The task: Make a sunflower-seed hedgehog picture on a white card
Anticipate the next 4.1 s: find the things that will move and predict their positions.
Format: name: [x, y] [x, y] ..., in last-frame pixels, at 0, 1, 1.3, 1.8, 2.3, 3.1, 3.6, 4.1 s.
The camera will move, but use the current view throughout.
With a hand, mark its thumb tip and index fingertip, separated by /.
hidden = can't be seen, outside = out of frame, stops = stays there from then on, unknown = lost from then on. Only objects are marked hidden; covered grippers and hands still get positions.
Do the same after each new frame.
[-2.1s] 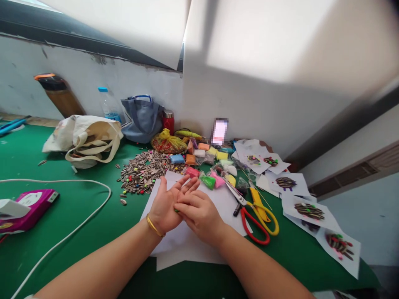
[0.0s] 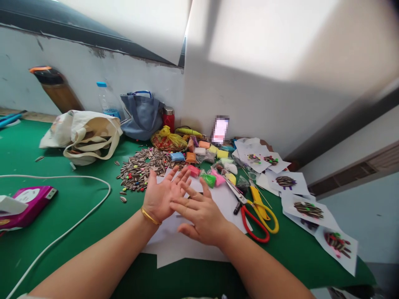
small green clay ball: hidden hidden hidden [177, 202] [209, 184] [205, 194] [210, 194] [207, 198]
left hand: [153, 169]/[177, 166] [156, 170]/[178, 169] [156, 170]/[179, 168] [157, 170]/[180, 169] [178, 171]/[183, 173] [188, 188]/[191, 189] stops
right hand: [174, 231]/[169, 205] [170, 239]/[165, 204] [169, 241]/[165, 203] [183, 206]/[177, 188] [211, 185]/[208, 184] [207, 194]/[204, 193] [212, 195]/[210, 195] [211, 201]/[208, 201]

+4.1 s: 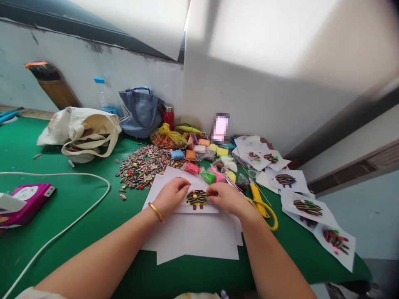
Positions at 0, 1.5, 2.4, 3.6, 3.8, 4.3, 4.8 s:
red clay packet: [193, 169] [193, 169] [193, 169] [207, 178] [206, 179] [206, 181] [207, 190]
left hand: [188, 187]/[191, 187] [187, 185]/[190, 186] [187, 167]/[181, 169] [194, 177]/[197, 178] [197, 179]/[201, 174] [199, 181]/[200, 183] [201, 194]/[206, 186]
right hand: [211, 199]/[208, 199] [217, 180]/[214, 181] [220, 176]/[214, 170] [201, 185]/[202, 171] [201, 184]/[200, 175] [202, 185]/[201, 180] [205, 195]/[203, 196]

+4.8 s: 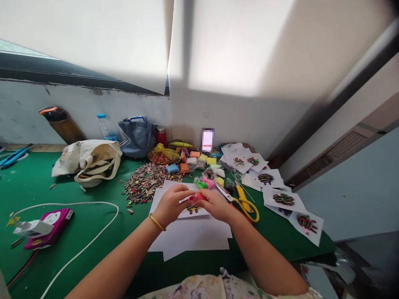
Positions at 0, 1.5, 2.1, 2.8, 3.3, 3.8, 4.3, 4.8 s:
red clay packet: [197, 197] [194, 199] [188, 186] stops
left hand: [193, 201]/[197, 194] [186, 197]/[187, 198] [180, 190]/[181, 190] [178, 190]/[195, 192] [163, 187]/[185, 182] stops
right hand: [196, 201]/[195, 203] [191, 202]/[190, 201] [191, 187]/[188, 185] [189, 207]/[184, 204] [175, 237]/[175, 204] [175, 240]/[174, 206] [177, 236]/[173, 208] [179, 228]/[178, 204]

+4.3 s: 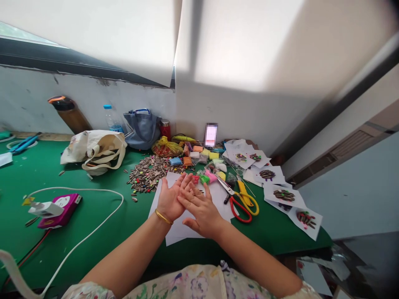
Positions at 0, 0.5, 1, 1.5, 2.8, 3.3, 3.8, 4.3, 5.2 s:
small red clay ball: hidden hidden hidden [210, 188] [203, 190] [203, 191] [203, 191] [202, 191] hidden
left hand: [166, 177]/[186, 174] [166, 176]/[186, 172] [170, 177]/[190, 176] [177, 188]/[177, 186] [186, 207]/[184, 192] [186, 207]/[185, 193] [186, 207]/[184, 192] [186, 208]/[184, 192] [185, 203]/[183, 191]
right hand: [179, 221]/[176, 196] [181, 214]/[180, 193] [184, 208]/[180, 200] [211, 190]/[209, 188] [205, 190]/[203, 189] [205, 191]/[202, 190] [204, 190]/[202, 190] [203, 190]/[201, 190] [190, 180]/[192, 175]

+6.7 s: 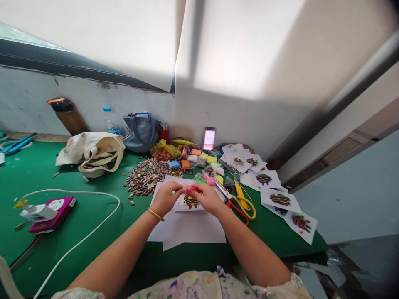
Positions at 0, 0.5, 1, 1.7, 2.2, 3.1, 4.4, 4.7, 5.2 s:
red clay packet: [191, 191] [193, 178] [188, 184] [187, 181] stops
small red clay ball: hidden hidden hidden [175, 184] [177, 190] [181, 202] [200, 190] hidden hidden
left hand: [185, 189]/[185, 190] [177, 180]/[177, 177] [179, 182]/[178, 182] [178, 183]/[176, 187] [191, 198]/[194, 201] [165, 185]/[190, 184] [160, 192]/[150, 177] [156, 184]/[140, 171] [151, 166]/[141, 162]
right hand: [189, 191]/[186, 194] [194, 181]/[191, 177] [190, 185]/[187, 181] [194, 177]/[191, 175] [190, 200]/[185, 194] [178, 223]/[180, 194] [202, 193]/[198, 190] [208, 191]/[204, 189] [211, 189]/[208, 187]

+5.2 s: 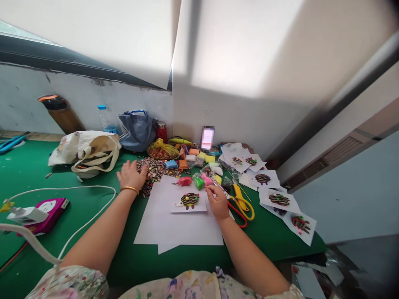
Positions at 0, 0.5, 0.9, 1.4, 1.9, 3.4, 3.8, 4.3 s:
left hand: [148, 166]/[138, 162] [149, 158]/[148, 156] [151, 165]/[153, 161] [153, 179]/[150, 167] [162, 174]/[157, 165] [181, 196]/[182, 199] [178, 194]/[180, 197] [182, 200]/[182, 198]
right hand: [208, 190]/[206, 188] [206, 190]/[203, 189] [206, 190]/[203, 189] [182, 234]/[177, 235] [192, 232]/[186, 233] [208, 199]/[204, 197] [208, 202]/[205, 201] [204, 197]/[202, 195]

